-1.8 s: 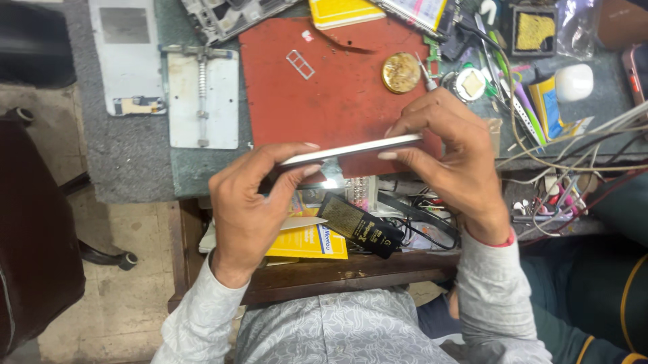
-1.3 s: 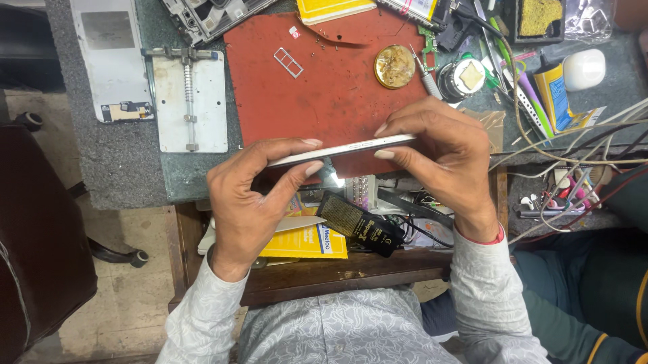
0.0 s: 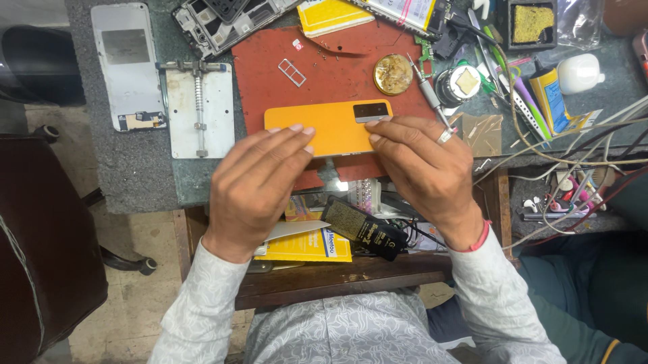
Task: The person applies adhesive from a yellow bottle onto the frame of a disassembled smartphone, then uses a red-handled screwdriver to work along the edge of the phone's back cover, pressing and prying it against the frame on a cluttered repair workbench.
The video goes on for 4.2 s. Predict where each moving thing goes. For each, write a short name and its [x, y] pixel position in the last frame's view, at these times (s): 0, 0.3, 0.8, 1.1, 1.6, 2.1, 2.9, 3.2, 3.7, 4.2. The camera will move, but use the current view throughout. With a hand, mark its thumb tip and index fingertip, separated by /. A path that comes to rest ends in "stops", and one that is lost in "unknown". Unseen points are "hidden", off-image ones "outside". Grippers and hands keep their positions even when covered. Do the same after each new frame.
smartphone body: [329, 131] [328, 135] [345, 136] [346, 137] [347, 140] [346, 139] hidden hidden [328, 135] [328, 135]
orange phone back cover with black inner side: [329, 127] [327, 133] [346, 134] [347, 137] [349, 139] [347, 138] [344, 137] [345, 140] [348, 177] [344, 193]
left hand: [301, 158]/[306, 147] [312, 179]/[309, 158] [341, 173]/[337, 111] [330, 167]/[338, 116] [332, 177]/[346, 109] [333, 169]/[339, 95] [333, 169]/[350, 75] [336, 167]/[353, 75] [320, 178]/[327, 163] [316, 211]/[327, 171]
right hand: [377, 145]/[375, 136] [382, 165]/[380, 143] [394, 166]/[405, 121] [386, 173]/[398, 118] [370, 177]/[373, 107] [374, 174]/[369, 107] [377, 163]/[362, 94] [372, 168]/[362, 92] [397, 180]/[393, 163] [416, 197]/[425, 170]

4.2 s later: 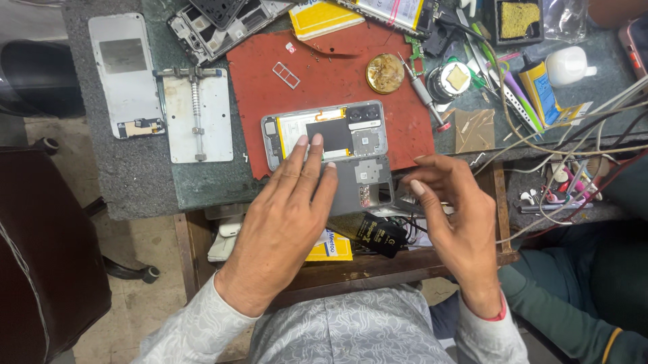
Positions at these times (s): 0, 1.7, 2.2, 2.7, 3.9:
orange phone back cover with black inner side: [342, 186] [267, 217] [250, 203] [257, 201] [310, 233]
left hand: [315, 205]/[325, 165] [253, 222]/[286, 170] [192, 187]/[275, 151] [214, 185]/[274, 151] [284, 207]/[338, 188]

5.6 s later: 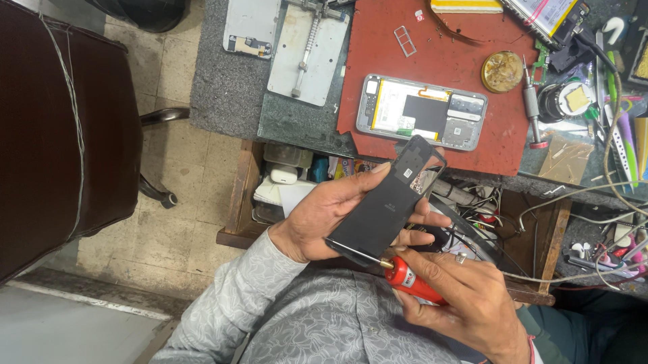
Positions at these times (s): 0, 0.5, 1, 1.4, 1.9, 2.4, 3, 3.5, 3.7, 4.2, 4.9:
orange phone back cover with black inner side: [387, 202] [386, 201] [387, 199] [374, 232] [382, 157] [336, 134] [359, 132] [359, 133] [360, 139] [370, 130] [365, 121]
red-handled screwdriver tool: [412, 280] [412, 281] [419, 279] [497, 240] [470, 225] [419, 241] [427, 235] [419, 242] [427, 237] [418, 244] [415, 246]
left hand: [378, 163]/[423, 206] [375, 162]/[418, 205] [374, 158]/[424, 194] [384, 238]/[423, 230] [368, 168]/[389, 128] [348, 150]/[359, 136] [355, 155]/[369, 138] [356, 156]/[369, 138] [360, 161]/[376, 144] [369, 155]/[384, 139] [367, 146]/[379, 127]
right hand: [401, 292]/[404, 251] [402, 293]/[404, 252] [406, 289]/[416, 249] [451, 241]/[489, 201] [429, 211]/[471, 183] [405, 244]/[416, 201] [410, 239]/[420, 202] [405, 245]/[413, 208] [409, 240]/[420, 203] [401, 247]/[410, 211] [397, 251]/[406, 213]

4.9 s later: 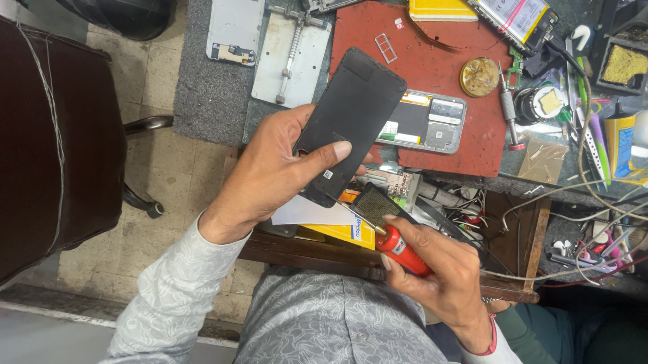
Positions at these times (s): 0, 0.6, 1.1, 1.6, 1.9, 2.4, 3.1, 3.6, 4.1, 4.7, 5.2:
orange phone back cover with black inner side: [347, 126] [348, 127] [353, 130] [316, 80] [338, 88] [330, 91] [330, 91] [330, 91] [341, 87] [320, 101] [306, 110]
red-handled screwdriver tool: [401, 250] [401, 250] [399, 249] [402, 253] [411, 247] [367, 261] [395, 255] [423, 229] [436, 225] [447, 229] [434, 225]
left hand: [348, 150]/[360, 131] [350, 149]/[364, 131] [354, 154]/[368, 134] [325, 102]/[320, 66] [341, 99]/[317, 50] [333, 182]/[335, 178] [41, 144]/[73, 161] [158, 134]/[124, 114] [346, 140]/[296, 74] [332, 151]/[276, 80] [299, 134]/[287, 123]
right hand: [383, 256]/[390, 216] [383, 255]/[391, 216] [382, 253]/[388, 216] [388, 258]/[394, 221] [416, 241]/[404, 212] [371, 254]/[355, 226] [393, 253]/[386, 227] [416, 226]/[424, 199] [442, 223]/[434, 196] [458, 225]/[446, 198] [432, 229]/[429, 199]

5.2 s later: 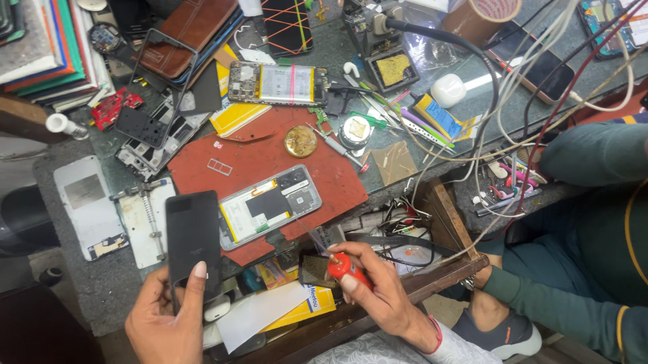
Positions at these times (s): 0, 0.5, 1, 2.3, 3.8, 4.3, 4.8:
orange phone back cover with black inner side: [193, 248] [150, 249] [166, 204] [154, 233] [118, 194] [107, 197] [124, 197]
red-handled screwdriver tool: [348, 273] [341, 283] [345, 283] [363, 312] [292, 250] [285, 253] [284, 256]
left hand: [198, 271]/[185, 268] [184, 272]/[158, 248] [204, 240]/[185, 215] [201, 265]/[167, 243] [169, 233]/[152, 203] [159, 235]/[143, 206] [171, 232]/[147, 200]
right hand: [346, 279]/[334, 251] [334, 292]/[325, 260] [344, 294]/[326, 261] [354, 320]/[348, 281] [287, 254]/[272, 227] [280, 260]/[264, 231] [279, 261]/[262, 232]

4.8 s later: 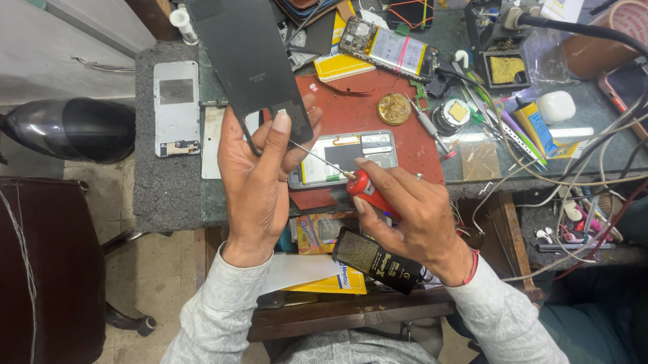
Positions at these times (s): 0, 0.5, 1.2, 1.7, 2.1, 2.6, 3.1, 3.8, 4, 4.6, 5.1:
orange phone back cover with black inner side: [249, 69] [249, 77] [283, 147] [295, 148] stops
red-handled screwdriver tool: [372, 194] [361, 197] [421, 226] [387, 300] [363, 296] [376, 278] [373, 279] [377, 293] [376, 294] [375, 290] [380, 287]
left hand: [282, 119]/[266, 82] [283, 123]/[264, 87] [276, 186]/[238, 146] [256, 232]/[261, 229] [283, 246]/[284, 240] [79, 261]/[96, 264] [166, 251]/[162, 238] [308, 247]/[309, 233] [308, 249]/[308, 234] [308, 250]/[308, 233] [281, 241]/[291, 238]
right hand: [360, 200]/[361, 159] [352, 205]/[352, 162] [416, 234]/[407, 200] [376, 304]/[367, 259] [354, 303]/[345, 264] [372, 284]/[357, 254] [366, 285]/[357, 248] [363, 295]/[361, 253] [361, 297]/[362, 255] [362, 293]/[373, 261] [375, 291]/[369, 267]

